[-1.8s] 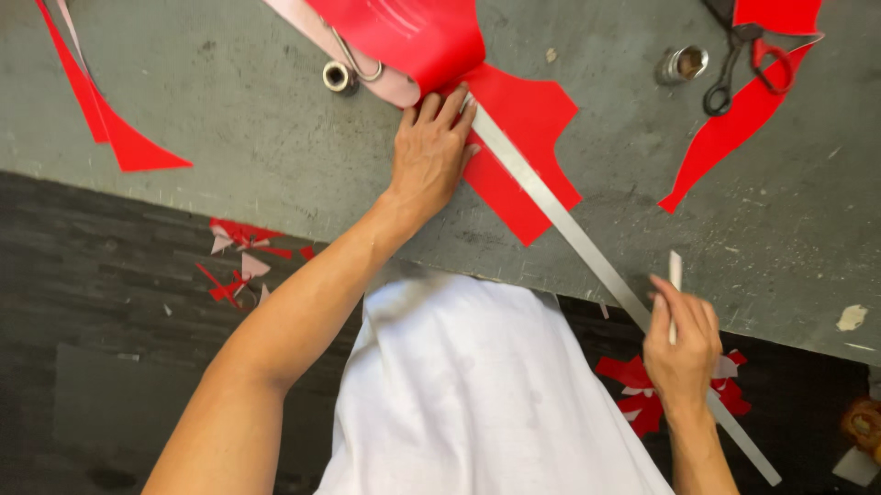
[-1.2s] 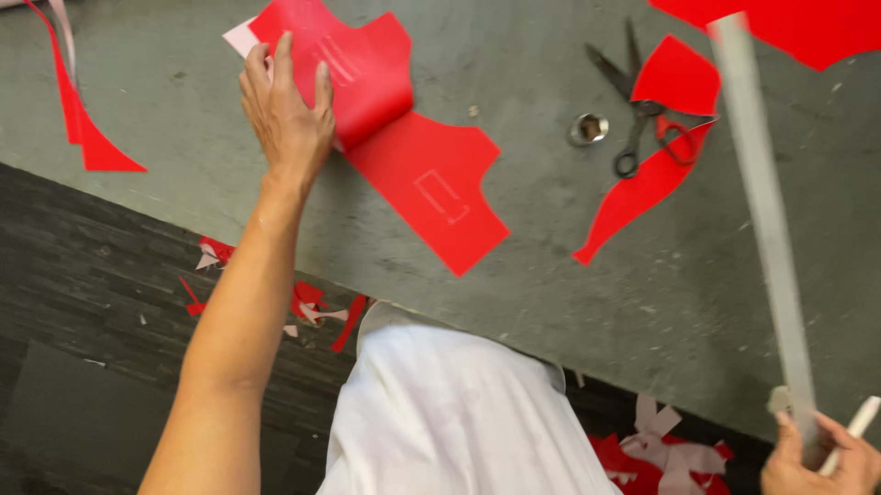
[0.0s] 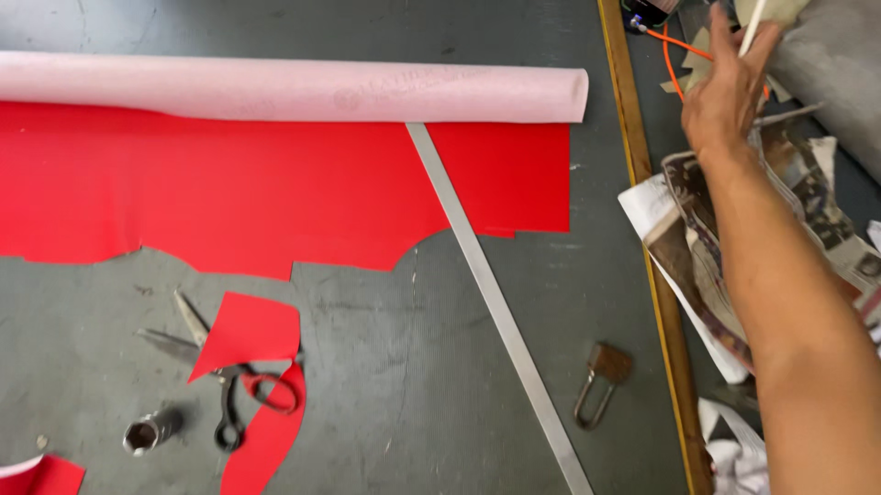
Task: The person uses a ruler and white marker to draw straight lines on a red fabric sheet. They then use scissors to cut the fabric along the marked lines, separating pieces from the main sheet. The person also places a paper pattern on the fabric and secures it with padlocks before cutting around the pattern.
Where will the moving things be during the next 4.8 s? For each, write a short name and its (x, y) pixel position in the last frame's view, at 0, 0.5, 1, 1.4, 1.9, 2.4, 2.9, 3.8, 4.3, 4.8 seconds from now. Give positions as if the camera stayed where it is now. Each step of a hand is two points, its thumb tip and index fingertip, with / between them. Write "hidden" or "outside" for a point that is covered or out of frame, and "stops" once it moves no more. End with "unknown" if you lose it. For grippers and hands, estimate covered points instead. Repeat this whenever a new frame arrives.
long metal ruler: (507, 327) (507, 327) (507, 327) (548, 360) outside outside outside outside outside outside
white marker pen: (753, 25) outside (677, 195) (602, 376) (502, 479) outside outside outside outside outside
red fabric cutout with pale pink back: hidden hidden (2, 478) outside outside outside outside outside outside outside
right hand: (718, 73)/(708, 12) (700, 44)/outside (632, 216)/(667, 168) (564, 382)/(584, 364) (531, 411)/(548, 405) (475, 482)/(483, 471) outside outside outside outside

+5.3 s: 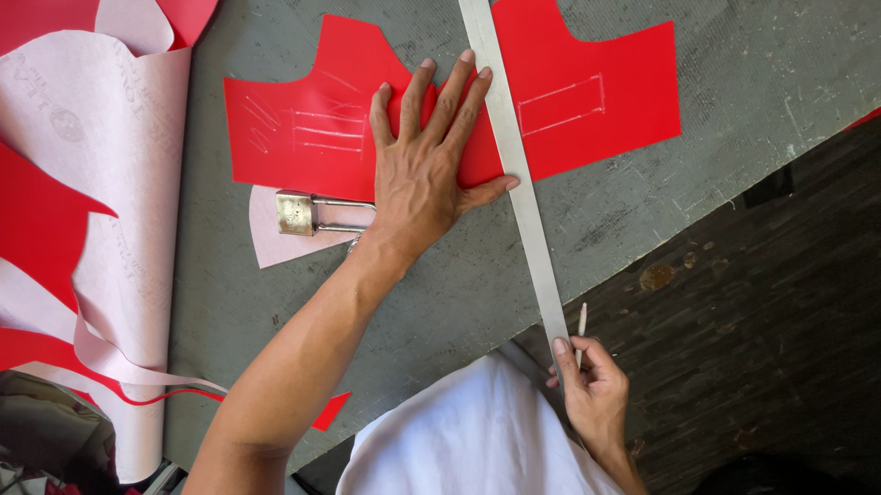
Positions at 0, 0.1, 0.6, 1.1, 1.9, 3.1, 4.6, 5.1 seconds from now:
long metal ruler: (524, 203) (525, 204) (526, 208) (525, 210) (519, 203) (591, 199) (602, 194) (645, 226)
white marker pen: (581, 336) (581, 336) (648, 271) (557, 159) (544, 127) hidden hidden (686, 190)
red fabric cutout with pale pink back: (319, 135) (320, 135) (320, 135) (320, 136) (320, 137) (338, 134) stops
left hand: (525, 198)/(485, 75) (523, 198)/(486, 75) (524, 198)/(485, 73) (525, 199)/(484, 74) (523, 191)/(485, 67) (578, 175)/(544, 51) (588, 171)/(562, 51) (586, 168)/(558, 50)
right hand: (558, 346)/(557, 341) (559, 346)/(558, 343) (635, 280)/(655, 242) (556, 167)/(548, 133) (542, 136)/(530, 106) (616, 360)/(605, 361) (623, 358)/(608, 363) (682, 213)/(694, 178)

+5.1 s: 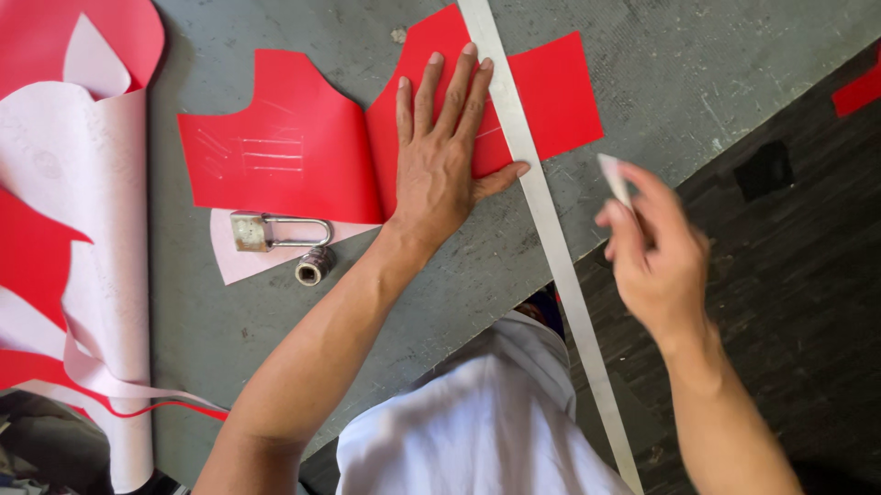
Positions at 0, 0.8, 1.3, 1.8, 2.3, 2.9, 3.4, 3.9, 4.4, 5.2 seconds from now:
long metal ruler: (548, 227) (533, 206) (545, 239) (562, 202) outside outside outside outside stops
white marker pen: (619, 190) (561, 128) (549, 102) (798, 32) outside outside outside outside (252, 153) outside
red fabric cutout with pale pink back: (282, 157) (282, 157) (282, 157) (282, 157) (275, 156) (293, 154) (379, 158) (369, 136) stops
silver long-shackle padlock: (273, 232) (273, 232) (273, 232) (273, 232) (273, 232) (273, 232) (273, 232) (236, 219) (259, 216) outside
brass padlock with dark shackle: hidden hidden hidden hidden hidden (297, 161) (297, 161) (297, 161) (296, 112) outside
left hand: (527, 173)/(481, 65) (532, 174)/(485, 59) (529, 159)/(484, 50) (543, 141)/(486, 30) (298, 100)/(229, 85) (342, 123)/(281, 105) (381, 161)/(315, 178) (257, 170)/(166, 226) (269, 186)/(223, 214) outside
right hand: (618, 212)/(626, 177) (553, 125)/(537, 103) (543, 108)/(535, 82) (617, 306)/(627, 293) outside outside outside outside (297, 205)/(225, 169) outside

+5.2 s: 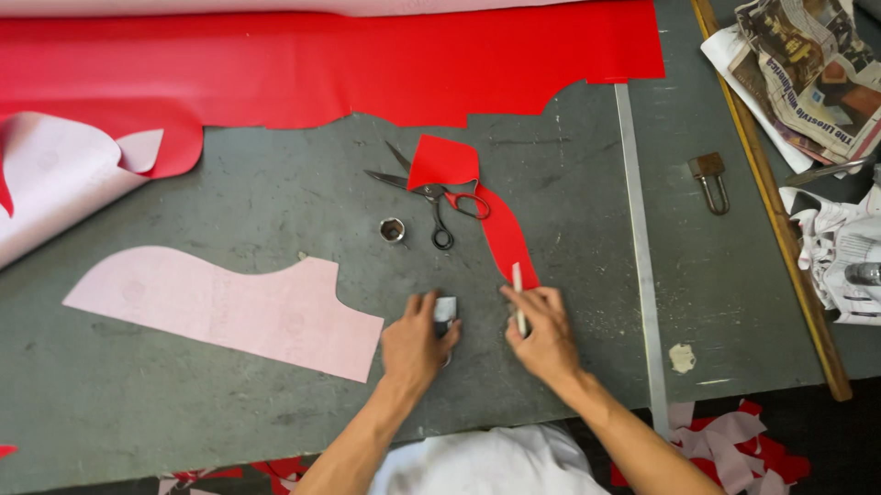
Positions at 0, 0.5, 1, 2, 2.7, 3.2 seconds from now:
white marker pen: (519, 298) (569, 284) (550, 262) (474, 302) (354, 362) (372, 355)
red fabric cutout with pale pink back: (234, 305) (234, 305) (234, 305) (198, 346) (189, 350) (190, 350)
silver long-shackle padlock: (445, 316) (505, 303) (493, 303) (474, 326) stops
brass padlock with dark shackle: (520, 316) (556, 296) stops
left hand: (458, 322)/(437, 294) (514, 320)/(490, 280) (517, 318)/(459, 279) (165, 413)/(183, 403) (367, 377)/(300, 339) (368, 380)/(301, 339)
right hand: (510, 322)/(505, 287) (554, 308)/(557, 277) (538, 288)/(533, 261) (453, 299)/(458, 313) (345, 371)/(328, 363) (361, 362)/(348, 355)

